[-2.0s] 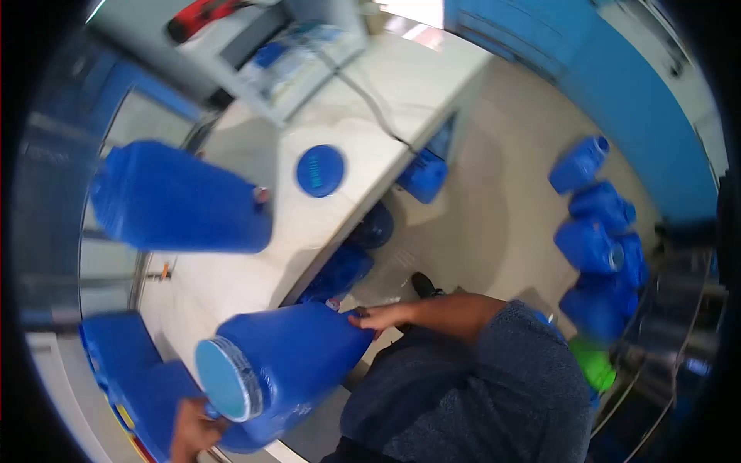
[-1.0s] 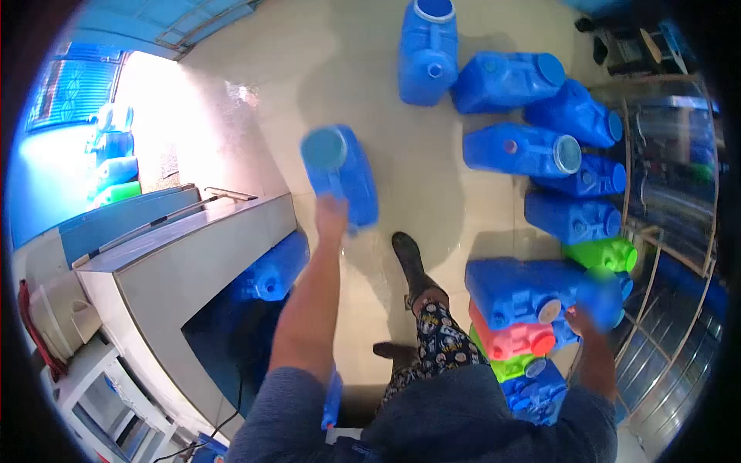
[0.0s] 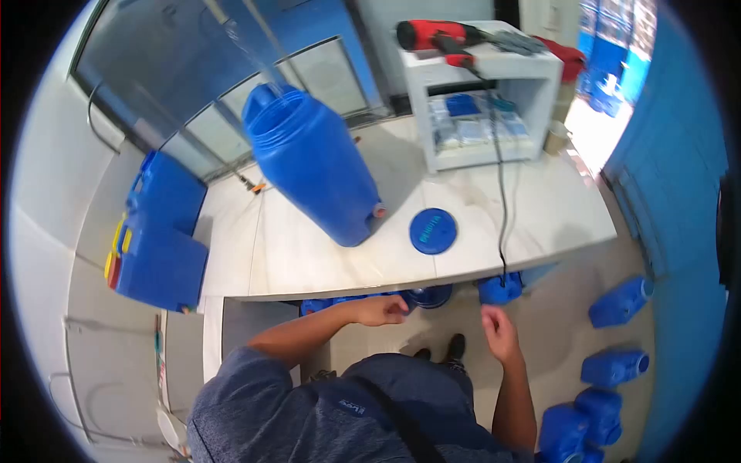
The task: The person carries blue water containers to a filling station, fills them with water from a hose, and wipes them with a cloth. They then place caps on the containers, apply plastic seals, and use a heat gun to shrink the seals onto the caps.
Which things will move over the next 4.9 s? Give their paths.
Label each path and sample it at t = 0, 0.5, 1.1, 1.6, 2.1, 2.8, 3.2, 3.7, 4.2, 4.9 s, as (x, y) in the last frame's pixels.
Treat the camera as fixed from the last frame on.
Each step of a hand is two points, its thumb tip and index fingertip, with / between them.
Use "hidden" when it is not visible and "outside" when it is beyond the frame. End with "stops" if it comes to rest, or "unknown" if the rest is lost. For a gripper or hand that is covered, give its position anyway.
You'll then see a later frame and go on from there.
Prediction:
blue water container with black lettering: (169, 193) (169, 193) (169, 193) (170, 190) (173, 192) (186, 203) (214, 224) (215, 213) (208, 238) (204, 220)
plain blue screw cap: hidden (146, 161) (146, 161) (145, 162) (147, 159) (143, 172) (153, 180) (161, 202) (170, 225) (283, 221)
left hand: (403, 318)/(405, 308) (313, 297)/(311, 292) (149, 238)/(147, 232) (135, 177)/(127, 185) (144, 172)/(135, 197) (153, 181)/(152, 172) (153, 193)/(155, 180) (156, 192)/(157, 178) (136, 192)/(145, 197) (231, 239)/(223, 226)
right hand: (486, 317)/(485, 310) (370, 144)/(366, 147) (411, 207)/(417, 216) (297, 271)/(303, 275) (294, 275)/(300, 275) (291, 273)/(298, 271) (257, 263)/(257, 257) (239, 274)/(237, 263) (210, 257)/(216, 227) (252, 203)/(259, 221)

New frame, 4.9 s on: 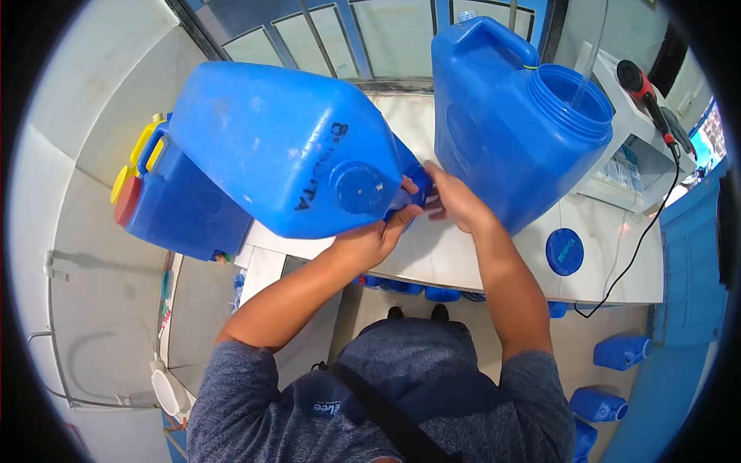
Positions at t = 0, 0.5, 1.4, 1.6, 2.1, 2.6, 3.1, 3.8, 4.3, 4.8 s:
blue water container with black lettering: (289, 148) (273, 133) (290, 120) (300, 121) (289, 123) (307, 176) (311, 163) (302, 164) (316, 161) (309, 161)
plain blue screw cap: (419, 185) (398, 166) (404, 176) (406, 168) (381, 186) (313, 113) (259, 61) (242, 72) (260, 68) (253, 69)
left hand: (413, 207)/(405, 184) (400, 188)/(392, 167) (373, 147)/(358, 124) (375, 134)/(351, 110) (322, 97)/(309, 82) (230, 112)/(248, 91) (266, 95)/(286, 78) (279, 142)/(251, 133) (373, 137)/(358, 82) (602, 219)/(597, 206)
right hand: (430, 157)/(414, 181) (405, 168)/(418, 151) (388, 203)/(421, 141) (372, 199)/(414, 133) (370, 214)/(414, 120) (452, 227)/(457, 210) (617, 196)/(618, 192) (638, 178)/(636, 180) (650, 170)/(648, 169) (613, 218)/(610, 215)

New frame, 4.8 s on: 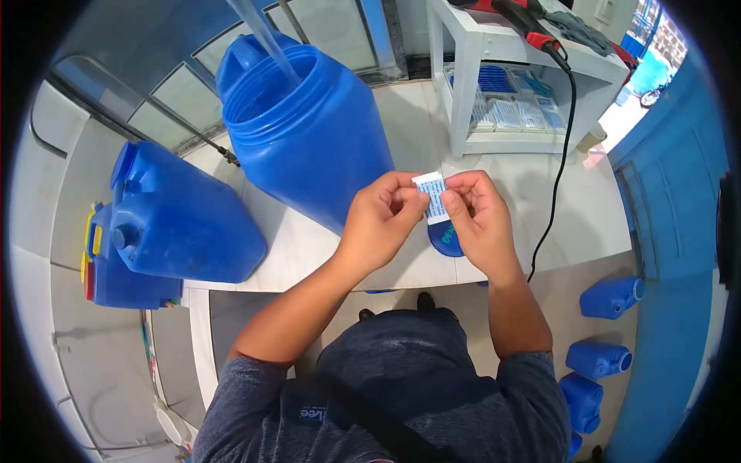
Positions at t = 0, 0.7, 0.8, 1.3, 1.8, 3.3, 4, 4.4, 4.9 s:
red and black heat gun: (515, 12) (515, 12) (515, 12) (515, 12) (515, 12) (633, 133) (249, 256) (240, 235) (233, 239)
small printed plastic seal: (432, 197) (426, 241) (416, 262) (291, 281) (242, 306) (113, 246) stops
left hand: (426, 197)/(423, 180) (418, 235)/(414, 229) (409, 257)/(407, 249) (286, 280)/(283, 276) (236, 302)/(234, 302) (122, 245)/(104, 237) (107, 261)/(102, 221) (104, 264)/(92, 223) (100, 267)/(86, 236)
right hand: (446, 190)/(447, 185) (542, 99)/(550, 100) (552, 95)/(559, 96) (459, 150)/(458, 149) (357, 106)/(362, 99) (653, 128)/(607, 50) (238, 306)/(230, 285) (240, 303)/(219, 273) (220, 317)/(217, 267)

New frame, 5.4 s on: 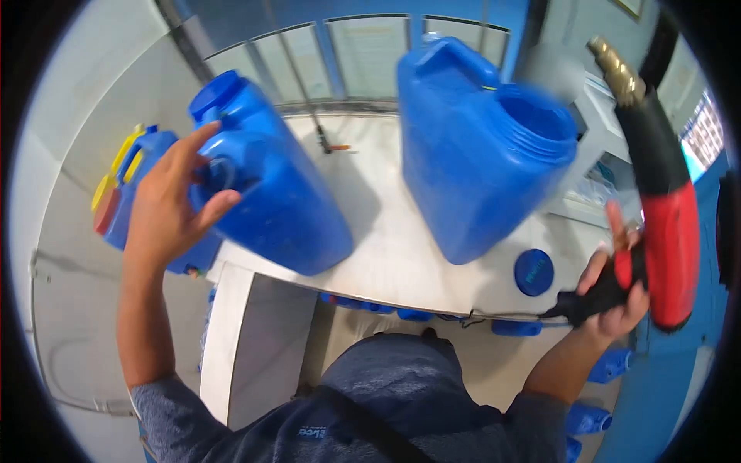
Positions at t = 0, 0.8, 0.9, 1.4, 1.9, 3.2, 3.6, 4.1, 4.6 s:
blue water container with black lettering: (272, 179) (272, 179) (275, 179) (270, 177) (268, 167) (255, 138) (258, 103) (253, 121) (273, 150)
plain blue screw cap: (215, 94) (215, 94) (223, 87) (222, 89) (267, 98) (371, 174) (372, 201) (385, 210) (367, 170)
red and black heat gun: (658, 208) (617, 105) (618, 107) (626, 117) stops
small printed plastic seal: (218, 174) (242, 160) (240, 159) (232, 156) hidden (319, 176) (327, 152) (205, 46) (240, 63)
left hand: (237, 192)/(212, 128) (256, 171)/(229, 143) (241, 179)/(219, 152) (255, 130)/(217, 120) (199, 134)/(212, 109) (351, 193)/(352, 182) (325, 167)/(326, 158) (246, 69)/(245, 72) (198, 146)/(175, 126)
right hand: (640, 280)/(629, 219) (625, 97)/(622, 74) (605, 92)/(599, 67) (496, 135)/(494, 126) (556, 247)/(558, 242) (364, 178)/(382, 168) (353, 217)/(387, 166) (380, 202)/(378, 194) (353, 165)/(362, 154)

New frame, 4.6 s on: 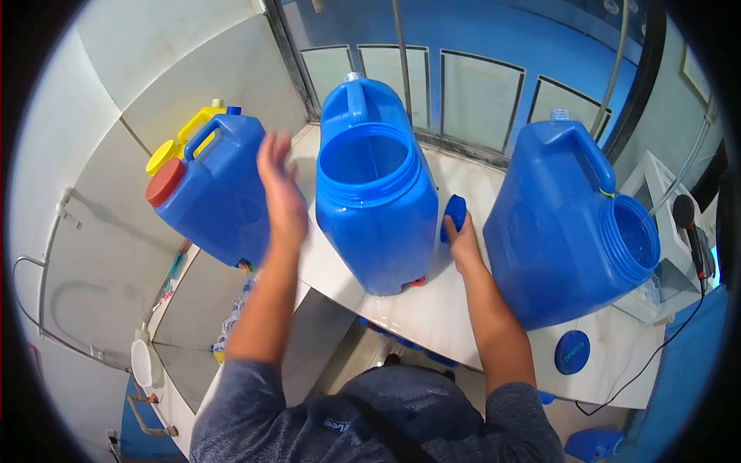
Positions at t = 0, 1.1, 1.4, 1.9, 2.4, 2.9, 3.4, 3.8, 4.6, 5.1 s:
plain blue screw cap: (453, 218) (452, 256) (457, 270) (447, 286) (469, 292) stops
blue cap with green lettering: (572, 352) (572, 352) (572, 352) (572, 352) (572, 352) (573, 356) (556, 376) (657, 245) (648, 231) (640, 224)
blue water container with red cap: (220, 191) (264, 142) (379, 74) stops
yellow water container: (188, 135) (188, 135) (213, 165) (259, 84) stops
left hand: (316, 166)/(283, 127) (211, 194)/(210, 196) (187, 186)/(179, 205) (245, 149)/(245, 145) (325, 296)/(332, 272) (572, 373)/(593, 337) (579, 407)/(580, 344) (674, 285)/(672, 216) (671, 264)/(661, 213) (669, 236)/(647, 179)
right hand: (446, 214)/(454, 203) (444, 270)/(459, 243) (449, 282)/(465, 255) (436, 304)/(444, 275) (623, 316)/(621, 313) (572, 242)/(570, 226) (693, 313)/(700, 302) (694, 297)/(692, 292) (626, 268)/(627, 267) (664, 270)/(663, 269)

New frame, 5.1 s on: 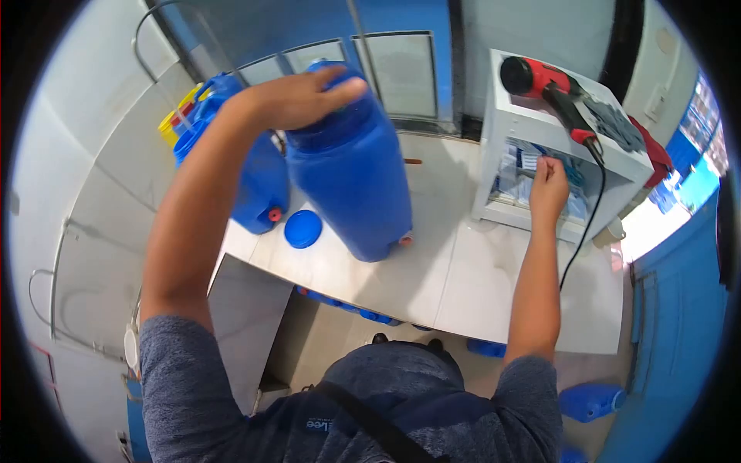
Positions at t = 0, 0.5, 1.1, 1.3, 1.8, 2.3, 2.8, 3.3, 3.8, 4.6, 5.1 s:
red and black heat gun: (542, 84) (542, 84) (542, 84) (542, 84) (542, 84) (542, 84) (536, 82) (587, 55) (489, 258) (477, 263) (515, 259)
large printed plastic seal band: (541, 152) (411, 221) (360, 225) (324, 237) (323, 102) (303, 122) (324, 134) (318, 125) (329, 130) stops
left hand: (363, 92)/(337, 65) (427, 205)/(434, 205) (315, 255)/(326, 215) (255, 245)/(275, 210) (275, 123)/(295, 98) (290, 101)/(315, 48) (347, 135)/(383, 75) (301, 151)/(361, 51) (300, 141)/(371, 70) (317, 137)/(359, 64) (362, 105)/(350, 65)
right hand: (539, 160)/(542, 160) (427, 265)/(430, 246) (423, 222)/(421, 223) (395, 213)/(398, 199) (339, 68)/(362, 85) (344, 125)/(340, 92) (537, 104)/(566, 103) (569, 95)/(584, 89) (497, 304)/(526, 257) (476, 310)/(459, 298) (487, 311)/(483, 299)

